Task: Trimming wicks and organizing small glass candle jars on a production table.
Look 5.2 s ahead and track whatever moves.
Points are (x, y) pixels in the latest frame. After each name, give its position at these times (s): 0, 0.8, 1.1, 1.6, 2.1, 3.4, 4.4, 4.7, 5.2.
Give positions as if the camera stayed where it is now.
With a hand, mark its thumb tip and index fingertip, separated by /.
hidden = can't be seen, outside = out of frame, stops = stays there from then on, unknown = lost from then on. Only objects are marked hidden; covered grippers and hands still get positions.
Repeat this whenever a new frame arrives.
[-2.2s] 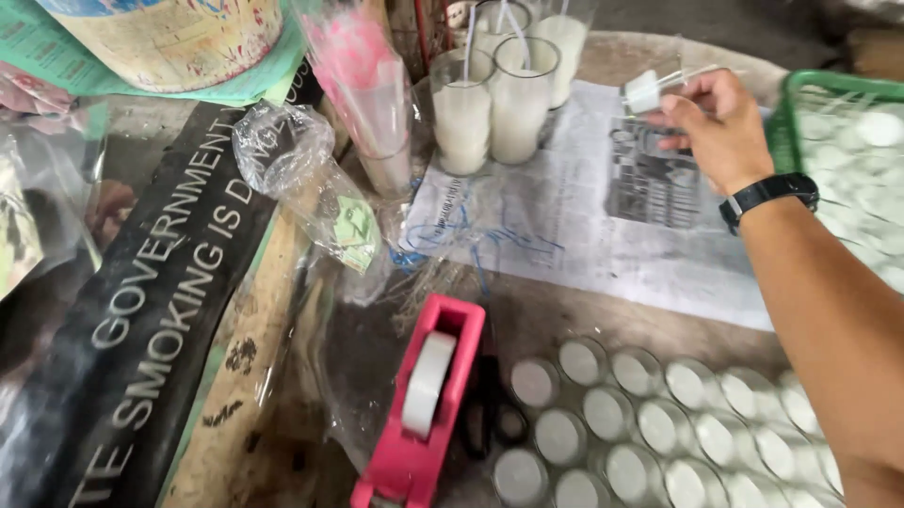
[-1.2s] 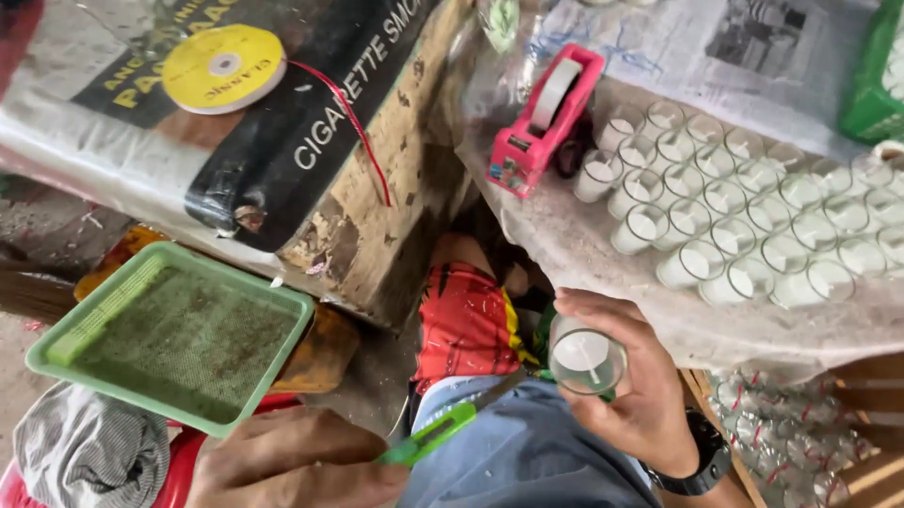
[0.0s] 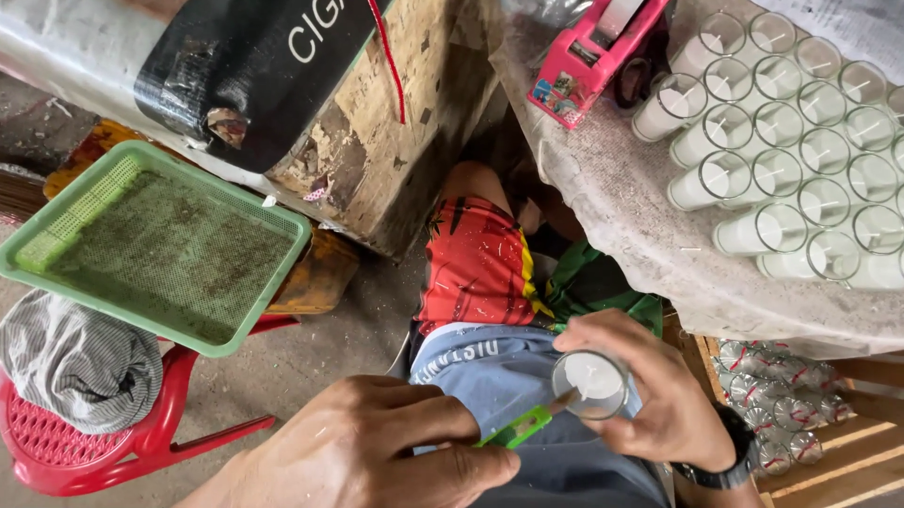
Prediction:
green utility knife: (520, 428) (522, 462) (418, 329) (591, 175) (637, 187) stops
black-handled scissors: (638, 73) (638, 73) (638, 73) (638, 73) (638, 73) (671, 30) (541, 236) (561, 315) (587, 337)
pink tape dispenser: (596, 49) (596, 49) (596, 49) (596, 49) outside outside outside stops
small glass candle jar: (590, 382) (591, 395) (612, 317) (705, 331) (709, 330) (629, 322) (759, 346) (749, 366) (693, 383)
left hand: (492, 464)/(503, 450) outside/(484, 486) (424, 383)/(455, 343) (614, 216)/(642, 161) (714, 27)/(700, 13) (692, 59)/(679, 34) (581, 306)/(574, 256) (564, 369)/(585, 301) (589, 368)/(593, 330)
right hand: (590, 419)/(571, 336) (630, 388)/(566, 363) (611, 346)/(613, 280) (697, 349)/(714, 299) (705, 350)/(716, 302) (632, 326)/(631, 296) (772, 381)/(749, 307) (714, 390)/(750, 328) (646, 395)/(711, 344)

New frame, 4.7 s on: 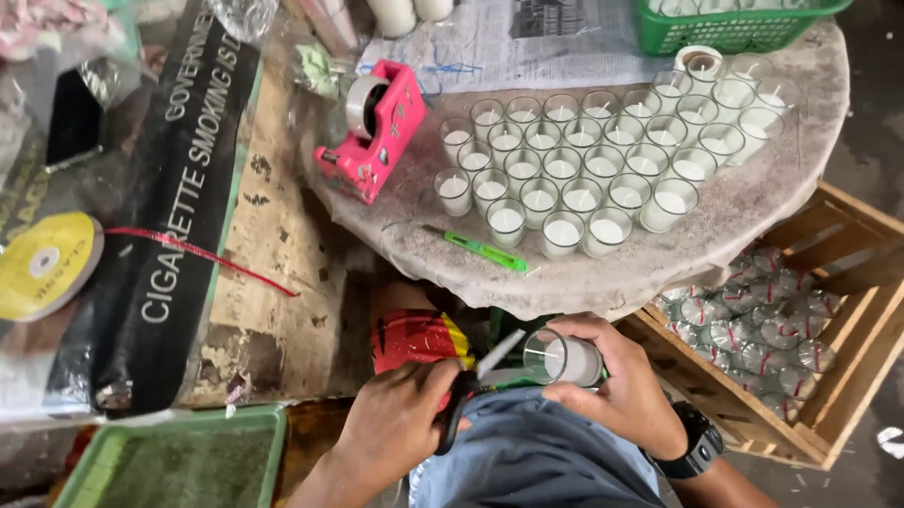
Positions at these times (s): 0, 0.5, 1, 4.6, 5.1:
black-handled scissors: (466, 384) (487, 394) (466, 368) hidden (400, 190)
small glass candle jar: (562, 358) (557, 387) (554, 375) (624, 78) (624, 78)
left hand: (472, 432)/(451, 370) (482, 422)/(465, 390) (473, 415)/(449, 360) unknown
right hand: (544, 393)/(553, 329) (525, 421)/(549, 352) (533, 409)/(548, 340) outside outside

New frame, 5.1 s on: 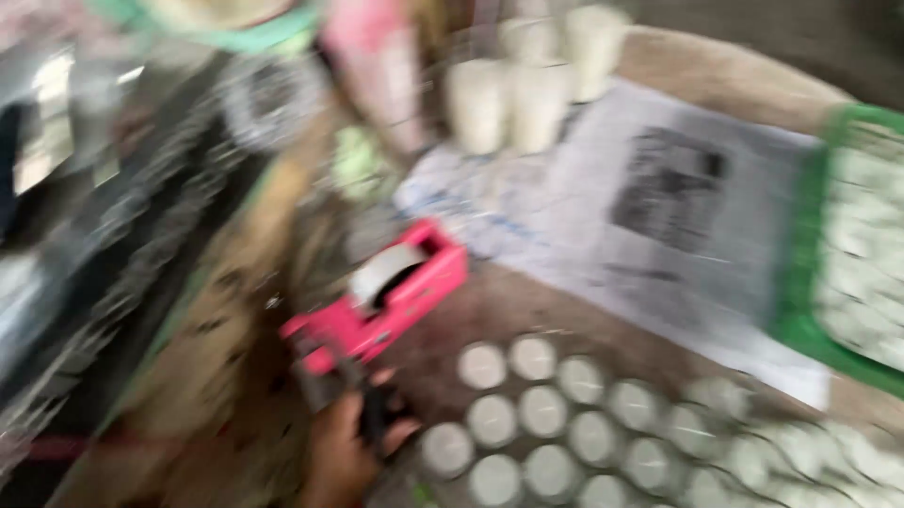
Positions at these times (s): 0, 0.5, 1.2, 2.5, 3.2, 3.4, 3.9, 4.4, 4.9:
green utility knife: (422, 495) (422, 495) (422, 495) (422, 495) outside outside outside outside outside
black-handled scissors: (367, 399) (348, 420) outside (360, 423) stops
left hand: (416, 454)/(397, 399) (380, 463)/(347, 414) outside outside outside outside outside outside outside
right hand: (849, 194)/(848, 128) (685, 352)/(726, 268) outside outside outside outside outside outside outside

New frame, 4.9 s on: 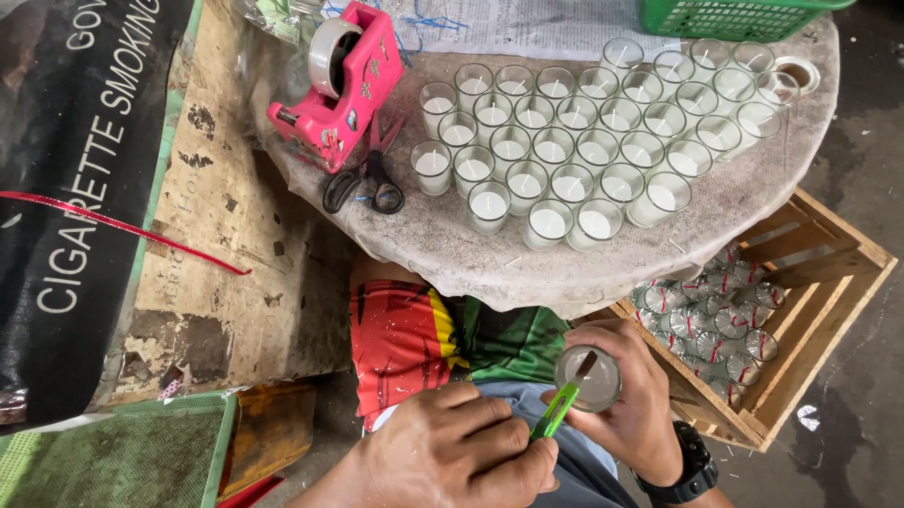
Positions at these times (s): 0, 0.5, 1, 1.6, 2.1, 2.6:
green utility knife: (558, 408) (563, 410) (565, 408) (520, 448) (544, 447) (499, 469)
small glass candle jar: (588, 378) (590, 376) (595, 371) (613, 376) (600, 385) (607, 390)
left hand: (565, 470)/(546, 448) (566, 469)/(555, 451) (570, 461)/(553, 444) (491, 497)/(497, 484) (545, 492)/(522, 481) (532, 491)/(519, 463)
right hand: (541, 397)/(570, 340) (544, 376)/(586, 334) (551, 365)/(597, 334) (557, 387)/(603, 335) (558, 376)/(592, 348) (574, 370)/(603, 354)

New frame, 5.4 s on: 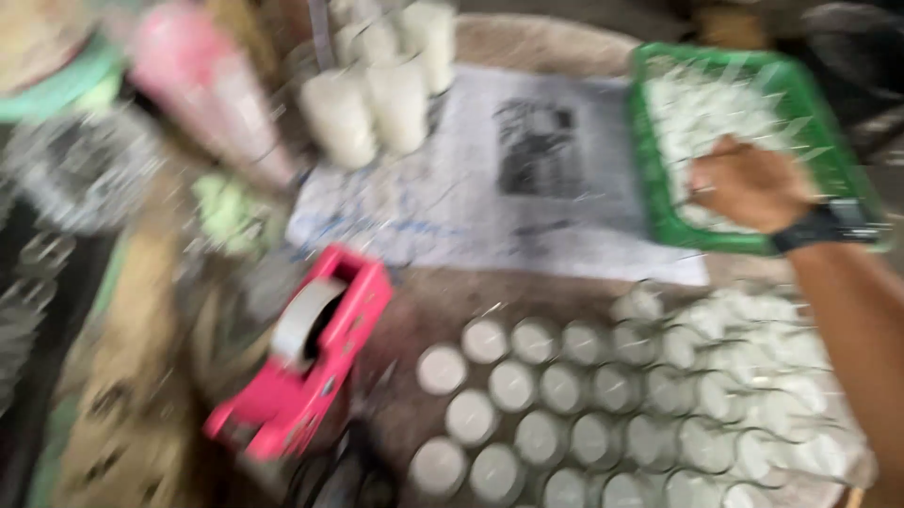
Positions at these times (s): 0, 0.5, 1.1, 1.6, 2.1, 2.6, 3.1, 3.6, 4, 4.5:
green utility knife: hidden outside (401, 465) stops
black-handled scissors: (349, 459) (349, 459) (349, 459) (375, 463) outside outside outside outside outside (351, 471)
small glass candle jar: hidden hidden hidden (873, 166) (807, 483) outside outside outside outside (624, 260)

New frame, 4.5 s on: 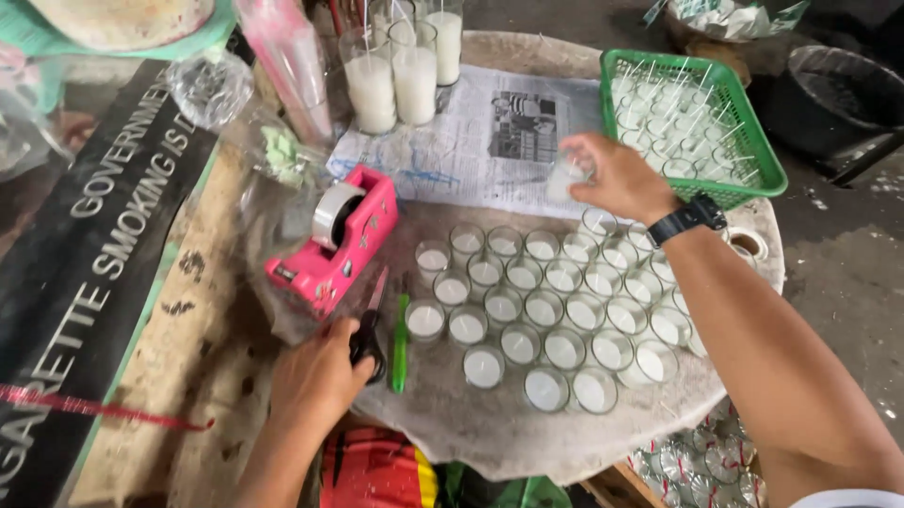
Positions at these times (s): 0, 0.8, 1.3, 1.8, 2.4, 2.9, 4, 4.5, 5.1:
green utility knife: (400, 340) (400, 340) (400, 340) (400, 340) (400, 340) (400, 340) (384, 341) (369, 361) outside
black-handled scissors: (367, 327) (361, 342) (336, 328) (360, 349) (471, 334) (384, 321) (354, 334) stops
small glass candle jar: (571, 175) (561, 224) stops
small glass candle jar: hidden hidden (674, 129) (627, 210) (504, 297) (520, 293) (558, 408) (587, 498) outside
left hand: (370, 363)/(354, 330) (362, 370)/(346, 338) (331, 369)/(325, 331) (374, 384)/(360, 322) (446, 379)/(447, 310) (379, 381)/(363, 327) (378, 379)/(366, 360) (357, 406)/(349, 384) outside
right hand: (567, 193)/(562, 145) (638, 157)/(635, 146) (695, 124)/(697, 124) (611, 233)/(630, 167) (496, 324)/(522, 267) (507, 337)/(515, 260) (523, 440)/(544, 367) outside/(567, 446) outside/(544, 472)

